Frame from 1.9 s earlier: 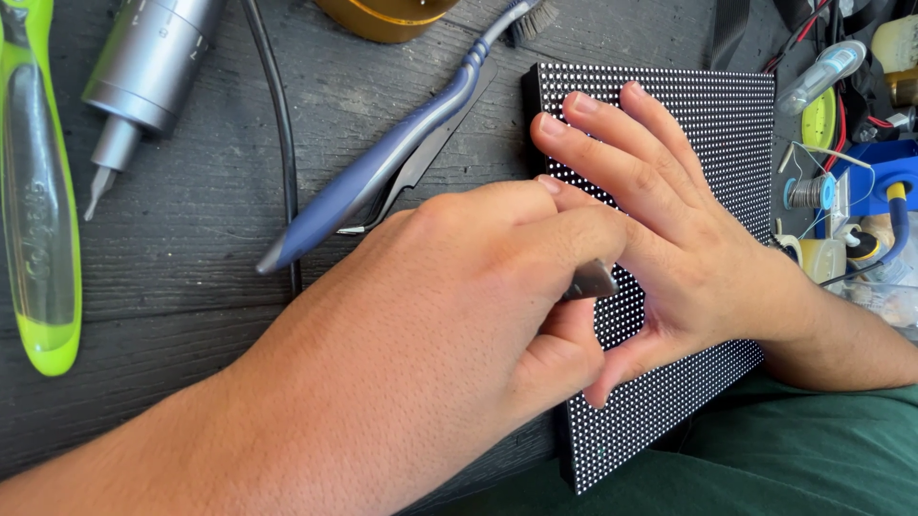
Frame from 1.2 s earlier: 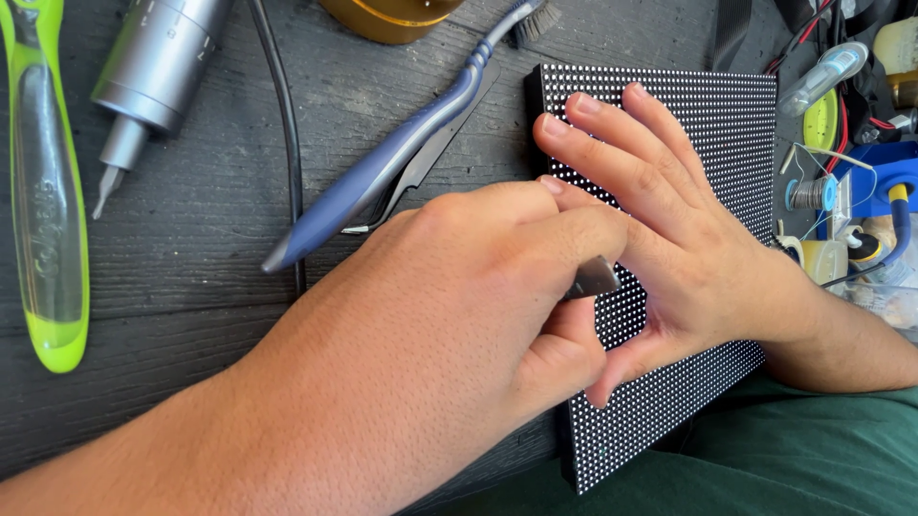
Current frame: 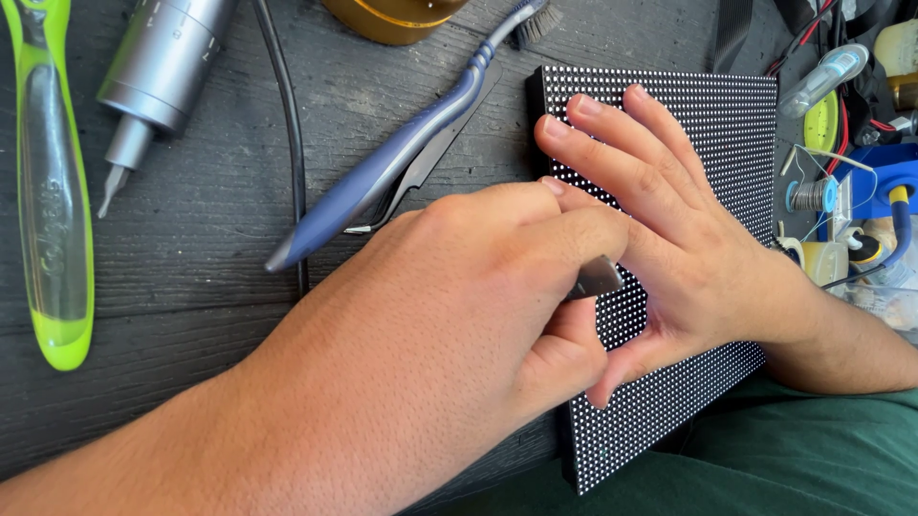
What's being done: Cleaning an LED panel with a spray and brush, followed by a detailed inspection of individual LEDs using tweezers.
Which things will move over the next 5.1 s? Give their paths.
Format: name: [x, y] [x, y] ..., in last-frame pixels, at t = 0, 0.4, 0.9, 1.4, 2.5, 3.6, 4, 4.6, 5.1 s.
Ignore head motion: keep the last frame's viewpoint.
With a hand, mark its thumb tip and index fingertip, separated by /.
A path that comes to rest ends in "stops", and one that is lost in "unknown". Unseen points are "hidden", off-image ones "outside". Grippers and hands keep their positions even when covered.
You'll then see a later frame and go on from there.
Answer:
straight metal tweezers: [591, 281] [591, 283] [592, 280] [592, 280] [592, 265] [588, 258] stops
left hand: [571, 320]/[577, 296] [572, 322]/[575, 297] [572, 322]/[578, 298] [568, 318]/[574, 298] [566, 307]/[573, 303] [559, 301]/[560, 297] [559, 292]/[555, 303] stops

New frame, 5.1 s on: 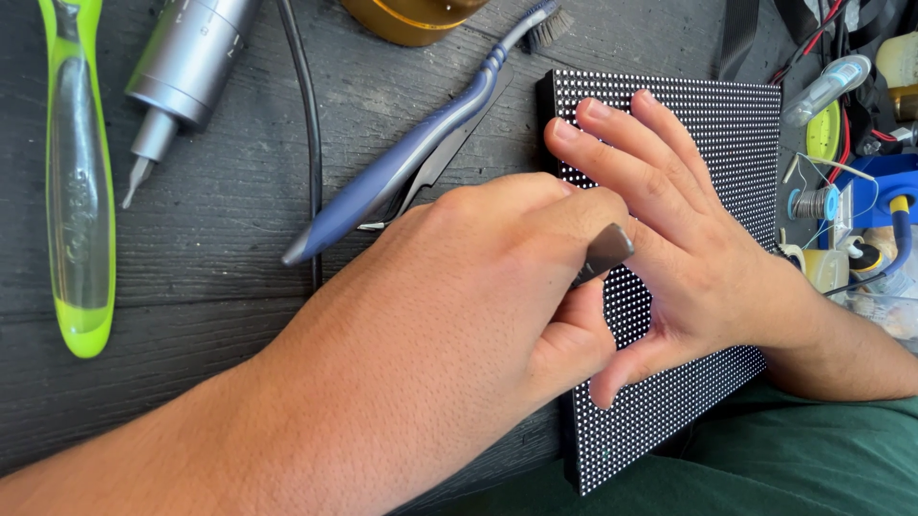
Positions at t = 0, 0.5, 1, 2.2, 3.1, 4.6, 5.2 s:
straight metal tweezers: [600, 255] [599, 257] [597, 256] [590, 226] [704, 185] [700, 245] [687, 245]
left hand: [571, 295]/[568, 303] [570, 295]/[566, 303] [570, 296]/[556, 306] [608, 279]/[597, 268] [721, 250]/[720, 204] [711, 277]/[708, 270] [694, 279]/[699, 271]
right hand: [603, 412]/[563, 201] [601, 413]/[561, 201] [599, 415]/[559, 203] [609, 414]/[567, 196] [644, 417]/[648, 175] [656, 420]/[646, 182] [653, 418]/[641, 189]

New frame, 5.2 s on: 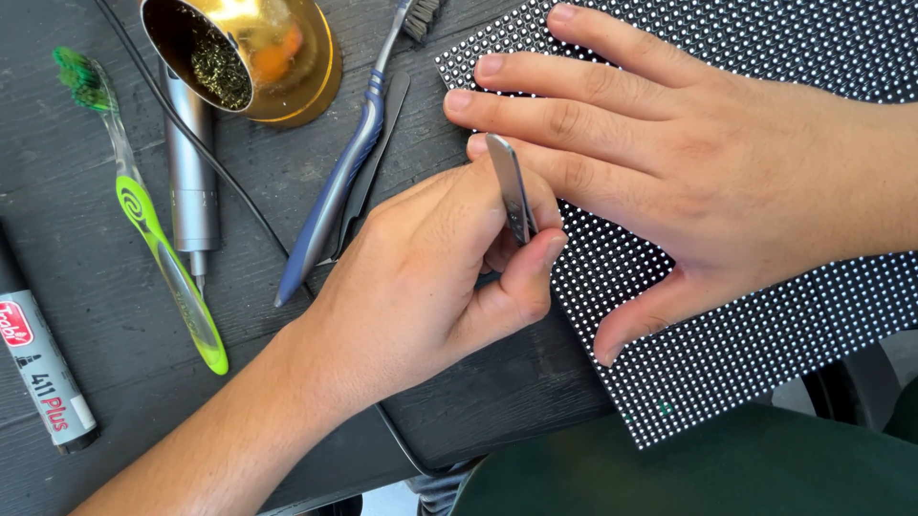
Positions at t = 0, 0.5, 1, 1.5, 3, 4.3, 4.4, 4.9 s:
straight metal tweezers: [516, 208] [521, 219] [442, 248] [425, 238] [436, 244] stops
left hand: [548, 237]/[533, 232] [547, 250]/[531, 237] [515, 276]/[489, 269] [453, 273]/[422, 263] [450, 269]/[423, 258] stops
right hand: [604, 378]/[487, 153] [604, 381]/[503, 162] [599, 375]/[470, 161] [546, 378]/[442, 176] [529, 374]/[444, 172] [529, 375]/[436, 170] [529, 375]/[430, 169] [529, 374]/[428, 172]

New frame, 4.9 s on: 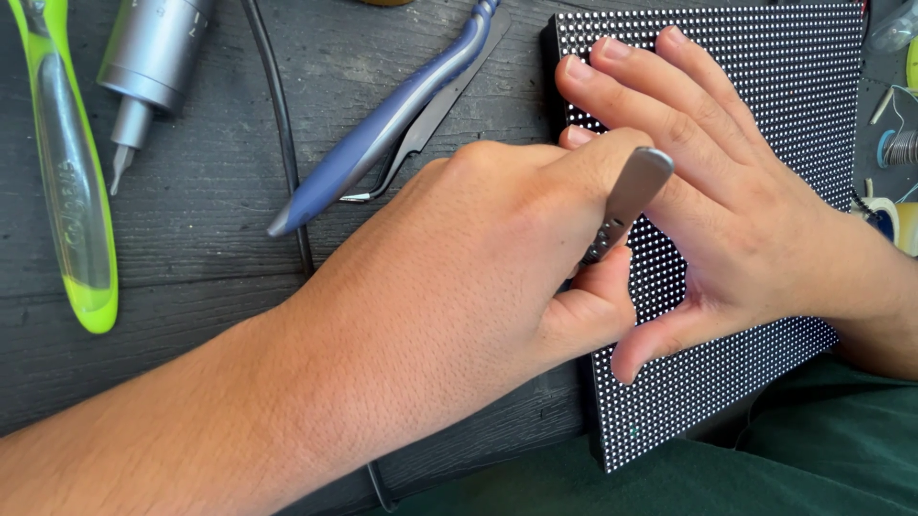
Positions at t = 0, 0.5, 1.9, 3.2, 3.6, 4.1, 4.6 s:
straight metal tweezers: [617, 218] [616, 222] [615, 232] [631, 279] [626, 287] [619, 276] [627, 321]
left hand: [605, 254]/[592, 234] [600, 255]/[601, 221] [594, 264]/[586, 240] [592, 292]/[608, 267] [601, 285]/[596, 273] [603, 288]/[597, 278] [614, 299]/[616, 310]
right hand: [621, 393]/[573, 133] [622, 393]/[573, 134] [616, 393]/[567, 138] [622, 390]/[573, 138] [625, 393]/[579, 136] [629, 397]/[581, 138] [648, 406]/[599, 145]

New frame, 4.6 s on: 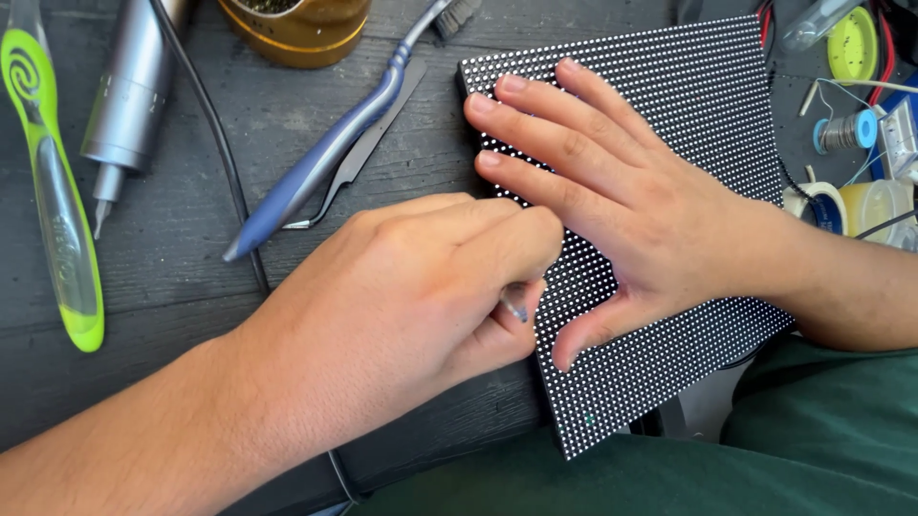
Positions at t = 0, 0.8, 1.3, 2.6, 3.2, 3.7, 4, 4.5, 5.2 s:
straight metal tweezers: [512, 304] [523, 324] [521, 321] [515, 303] [517, 312] [521, 327] [522, 330] [517, 317] [526, 356]
left hand: [509, 289]/[493, 294] [535, 313]/[517, 305] [529, 291]/[515, 304] [534, 279]/[521, 296] [538, 286]/[521, 299] [531, 289]/[521, 306] [533, 288]/[524, 307] [534, 289]/[522, 308] [530, 320]/[521, 321]
right hand: [559, 381]/[484, 163] [573, 379]/[490, 159] [578, 382]/[499, 159] stops

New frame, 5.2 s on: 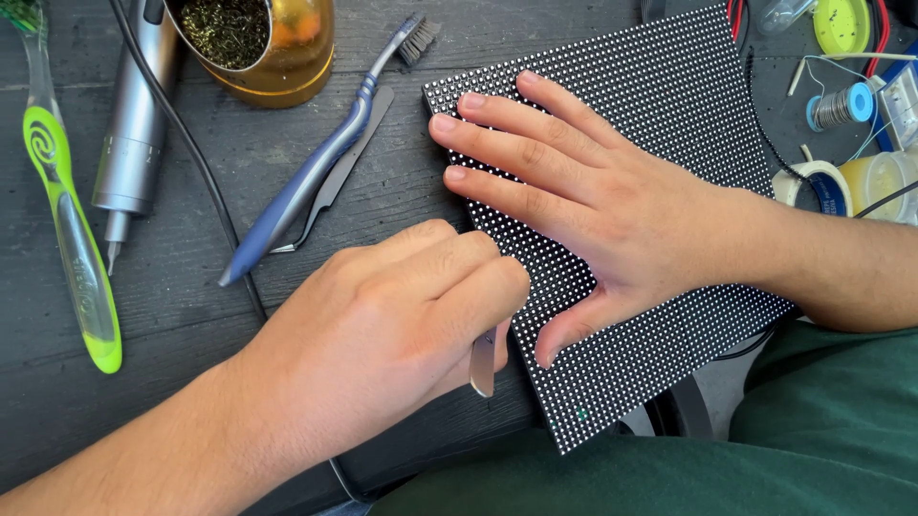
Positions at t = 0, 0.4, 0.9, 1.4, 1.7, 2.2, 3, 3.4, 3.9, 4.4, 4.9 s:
straight metal tweezers: [483, 354] [485, 358] [451, 263] [428, 228] [427, 223] [424, 225] [422, 216] [426, 214] [420, 216] [396, 199] [402, 199]
left hand: [490, 321]/[472, 322] [494, 331]/[475, 322] [463, 280]/[452, 281] [435, 258]/[409, 263] [416, 253]/[410, 252] [412, 259]/[412, 244] [413, 247]/[417, 231] [411, 249]/[419, 231] [410, 245]/[414, 230] [409, 228]/[394, 213] [406, 229]/[401, 208]
right hand: [543, 376]/[449, 174] [541, 376]/[446, 175] [527, 376]/[439, 175] [498, 369]/[425, 177] [495, 371]/[425, 174] [493, 371]/[418, 169] [496, 372]/[417, 171] [493, 372]/[421, 176] stops

